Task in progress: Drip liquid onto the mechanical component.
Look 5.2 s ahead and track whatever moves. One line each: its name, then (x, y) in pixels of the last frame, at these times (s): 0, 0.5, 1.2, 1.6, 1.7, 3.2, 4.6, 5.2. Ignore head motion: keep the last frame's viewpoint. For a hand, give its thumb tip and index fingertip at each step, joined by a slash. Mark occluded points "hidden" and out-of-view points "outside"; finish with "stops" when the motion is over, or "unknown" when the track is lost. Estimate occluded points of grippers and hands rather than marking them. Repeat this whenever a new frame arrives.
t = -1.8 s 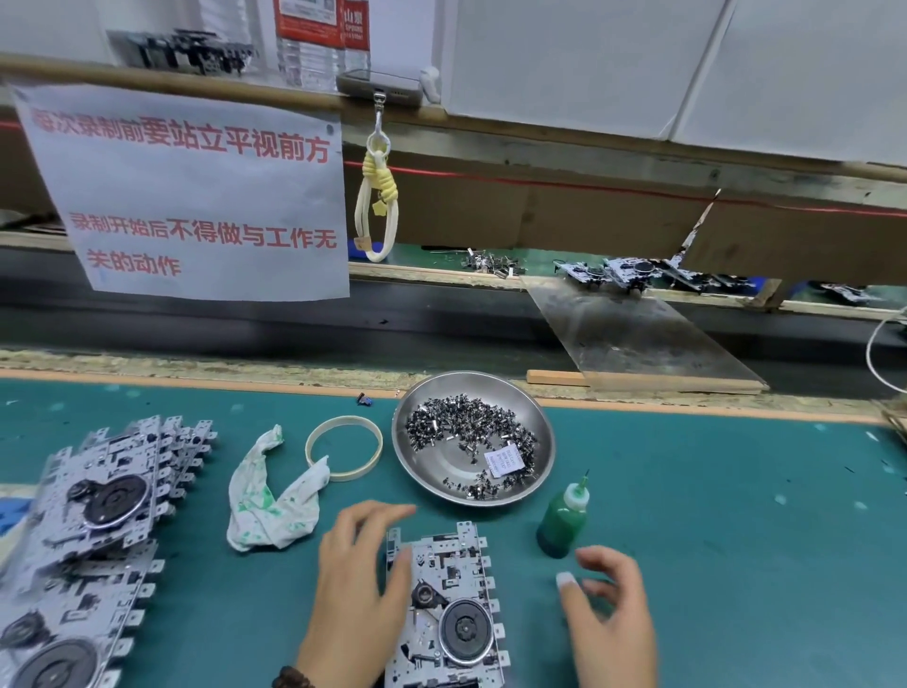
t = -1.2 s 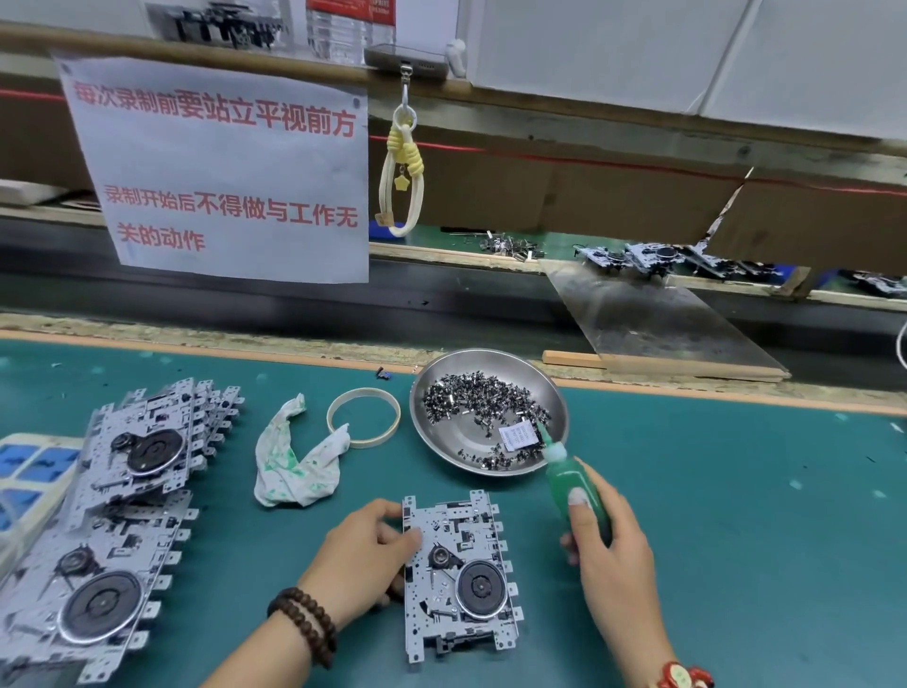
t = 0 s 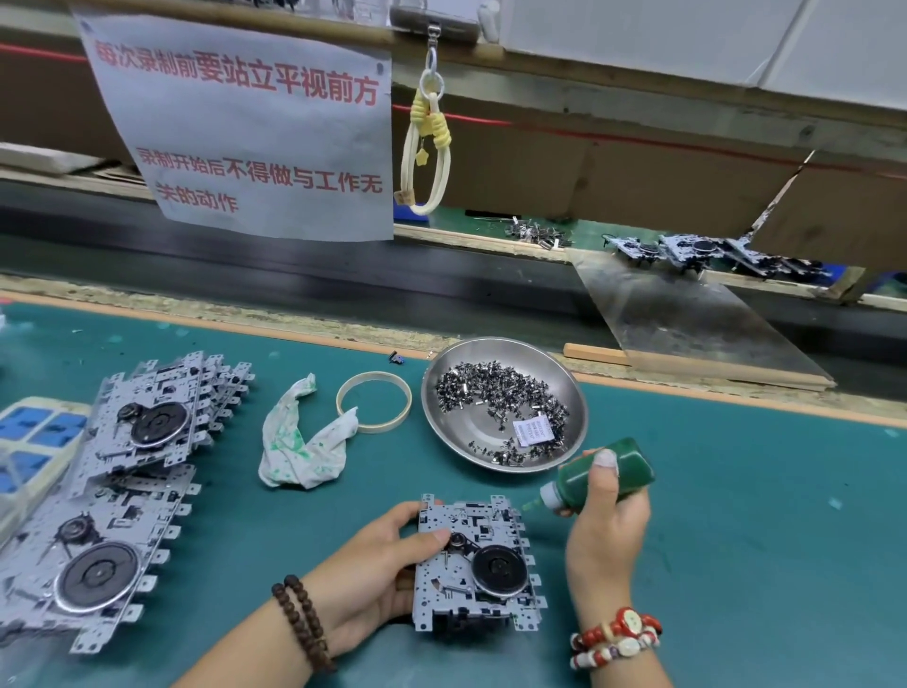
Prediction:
right hand: (601, 454)/(586, 464) (608, 463)/(583, 468) (604, 464)/(572, 473) stops

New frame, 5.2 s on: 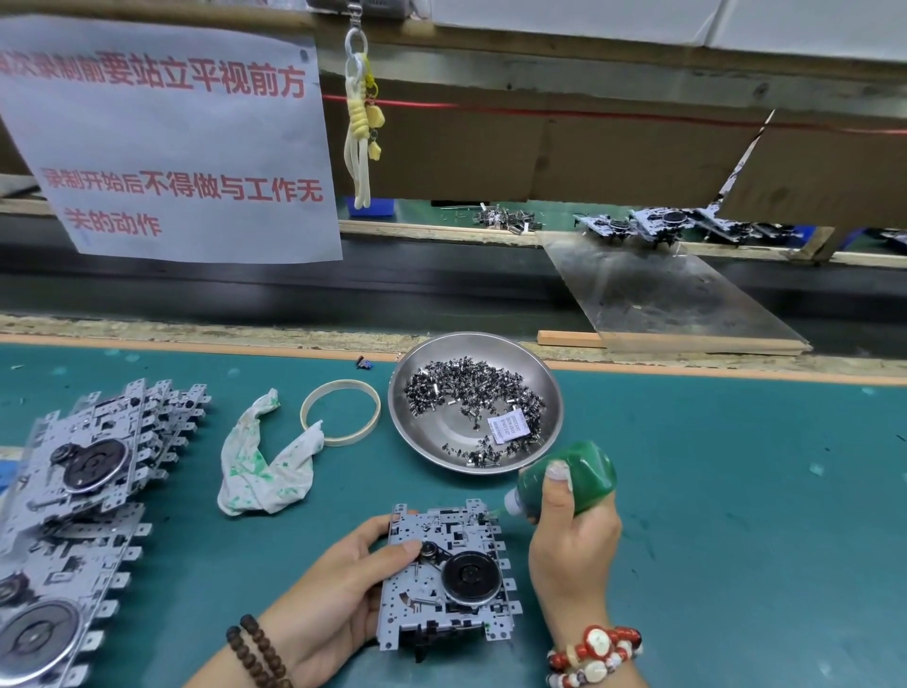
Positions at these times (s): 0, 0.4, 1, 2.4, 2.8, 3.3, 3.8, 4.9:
metal cassette mechanism with black flywheel: (448, 575) (453, 578) (472, 586) (470, 586) (470, 585) (470, 585) (473, 583) (453, 512)
green squeeze bottle: (564, 481) (574, 484) (546, 518) (524, 531) (520, 533) (522, 536) (548, 534) (592, 526)
left hand: (423, 566)/(433, 527) (425, 567)/(431, 525) (417, 541)/(435, 529) (417, 538)/(435, 529) (418, 537)/(436, 528) (417, 538)/(436, 532) (418, 539)/(435, 533) (407, 471)/(425, 456)
right hand: (563, 467)/(540, 472) (563, 466)/(546, 476) (534, 495)/(494, 497) (493, 510)/(467, 508) (488, 522)/(462, 507) (491, 520)/(466, 507) (512, 488)/(486, 506) (579, 579)/(555, 500)

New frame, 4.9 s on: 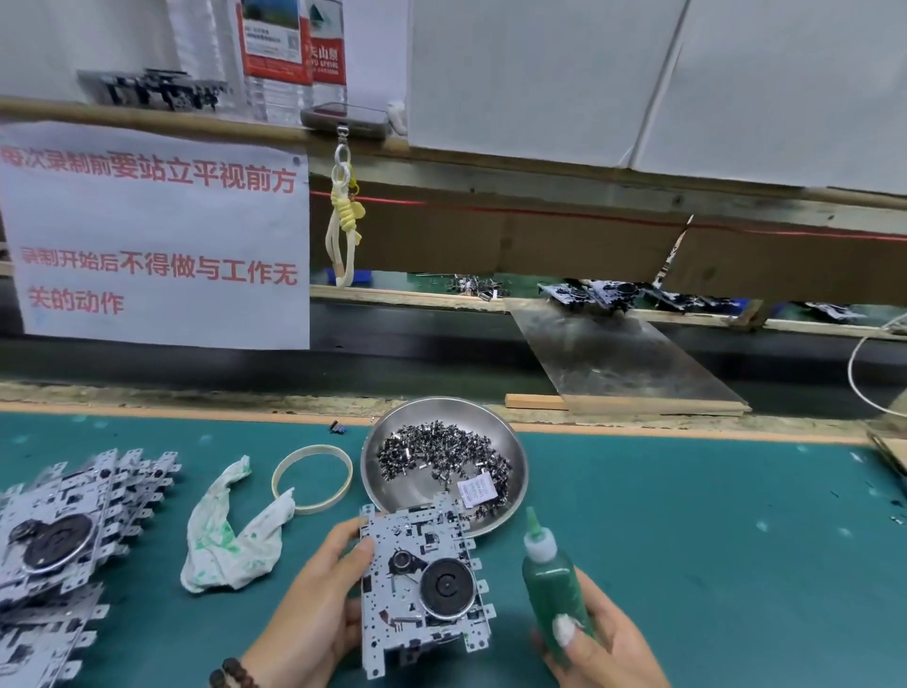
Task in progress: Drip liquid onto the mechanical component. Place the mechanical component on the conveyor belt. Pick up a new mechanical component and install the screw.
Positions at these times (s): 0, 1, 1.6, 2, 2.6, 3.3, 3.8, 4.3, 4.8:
metal cassette mechanism with black flywheel: (422, 582) (553, 446) (617, 443) (600, 377) (573, 307) stops
metal cassette mechanism with black flywheel: (45, 532) (45, 532) (45, 532) (45, 532) (45, 532) (45, 532) (40, 540) (58, 530) (293, 537)
left hand: (376, 540)/(395, 524) (510, 401)/(524, 386) (597, 446)/(577, 423) (581, 388)/(583, 390) (544, 344)/(527, 329) (421, 502)/(413, 476) (71, 486)/(12, 429) (46, 459)/(44, 419) (254, 479)/(288, 432)
right hand: (540, 647)/(518, 566) (619, 493)/(602, 480) (649, 464)/(645, 469) (639, 379)/(624, 389) (604, 388)/(600, 384) (432, 481)/(418, 516) (172, 497)/(179, 501) (117, 511)/(108, 531) (348, 528)/(340, 545)

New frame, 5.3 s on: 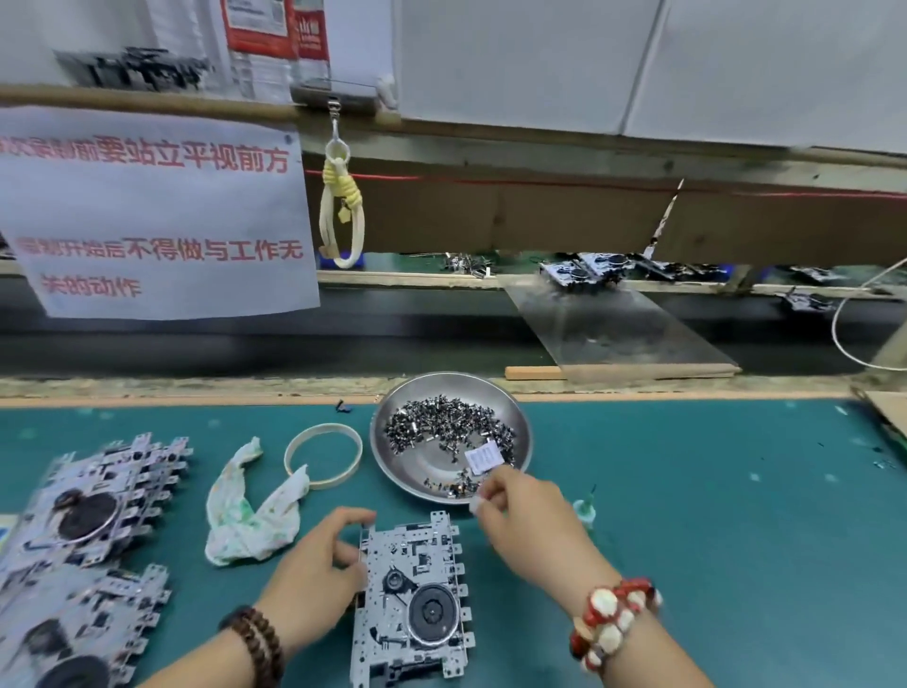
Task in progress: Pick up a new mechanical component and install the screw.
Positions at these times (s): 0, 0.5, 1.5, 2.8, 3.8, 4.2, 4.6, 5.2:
metal cassette mechanism with black flywheel: (412, 601) (429, 595) (413, 610) (431, 604) (433, 601) stops
small metal screw: hidden hidden (462, 518) (456, 530) (452, 537) stops
left hand: (364, 570)/(382, 524) (391, 548)/(393, 504) (384, 523)/(418, 509) (427, 518)/(446, 517) (439, 522)/(449, 532) (449, 523)/(450, 536) stops
right hand: (472, 489)/(471, 498) (443, 475)/(446, 472) (461, 530)/(452, 515) (459, 535)/(455, 539) (451, 541)/(452, 545) (450, 541)/(451, 546) (451, 544)/(451, 547) (461, 555)/(452, 538)

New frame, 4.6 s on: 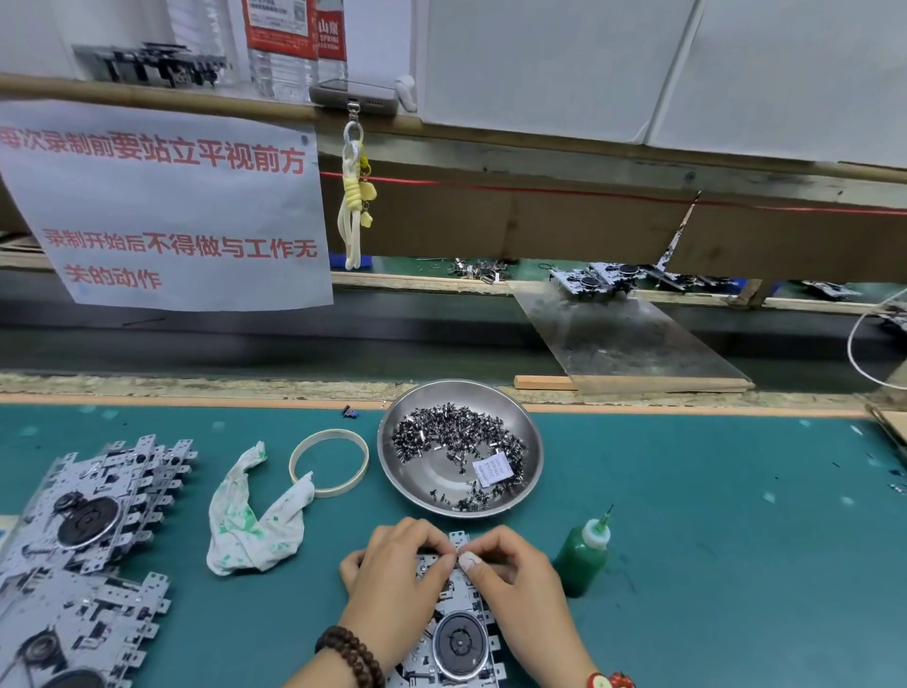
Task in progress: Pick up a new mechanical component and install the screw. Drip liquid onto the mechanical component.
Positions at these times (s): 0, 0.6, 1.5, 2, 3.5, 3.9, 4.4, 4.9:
green squeeze bottle: (582, 556) (582, 556) (582, 556) (573, 547) (555, 512) (577, 511) (582, 510) (569, 512)
metal cassette mechanism with black flywheel: (448, 624) (449, 624) (448, 626) (438, 631) (442, 631) (458, 610) stops
left hand: (454, 542)/(456, 557) (454, 543)/(460, 556) (445, 572)/(477, 563) (394, 554)/(408, 537) (392, 591)/(398, 567) (410, 585)/(419, 575) (421, 590)/(434, 586) (418, 586)/(433, 590)
right hand: (458, 560)/(459, 563) (468, 572)/(459, 554) (508, 589)/(497, 574) (547, 573)/(572, 529) (544, 502)/(537, 502) (573, 498)/(562, 498) (580, 500)/(561, 504) (563, 501)/(526, 517)

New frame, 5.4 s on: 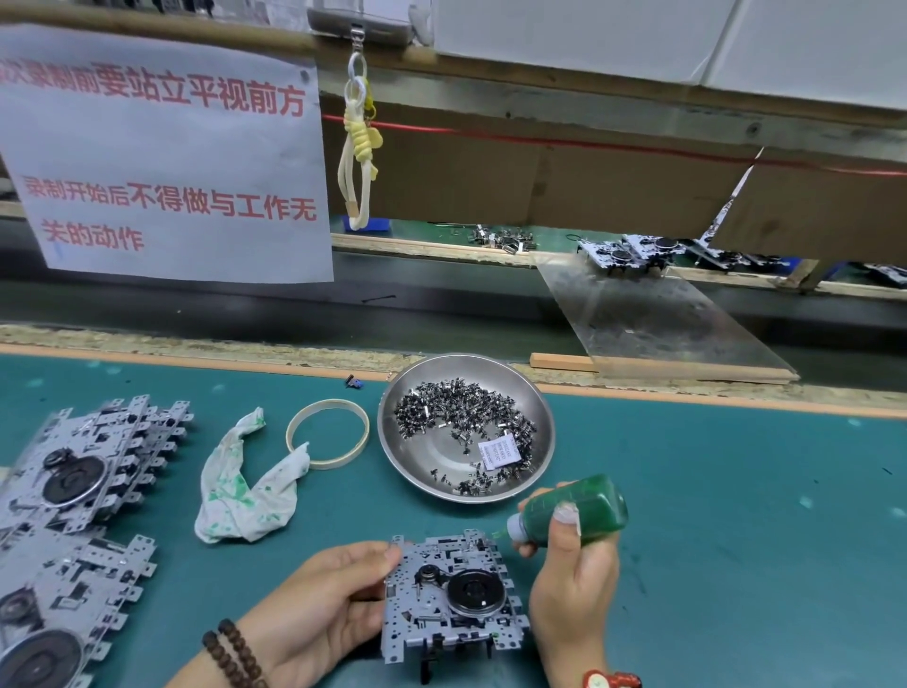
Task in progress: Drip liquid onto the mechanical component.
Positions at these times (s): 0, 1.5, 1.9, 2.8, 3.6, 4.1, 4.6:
right hand: (565, 504)/(518, 523) (564, 500)/(531, 519) (562, 503)/(533, 518) (559, 502)/(533, 512) (565, 502)/(533, 520) (557, 498)/(526, 522) (570, 500)/(541, 512)

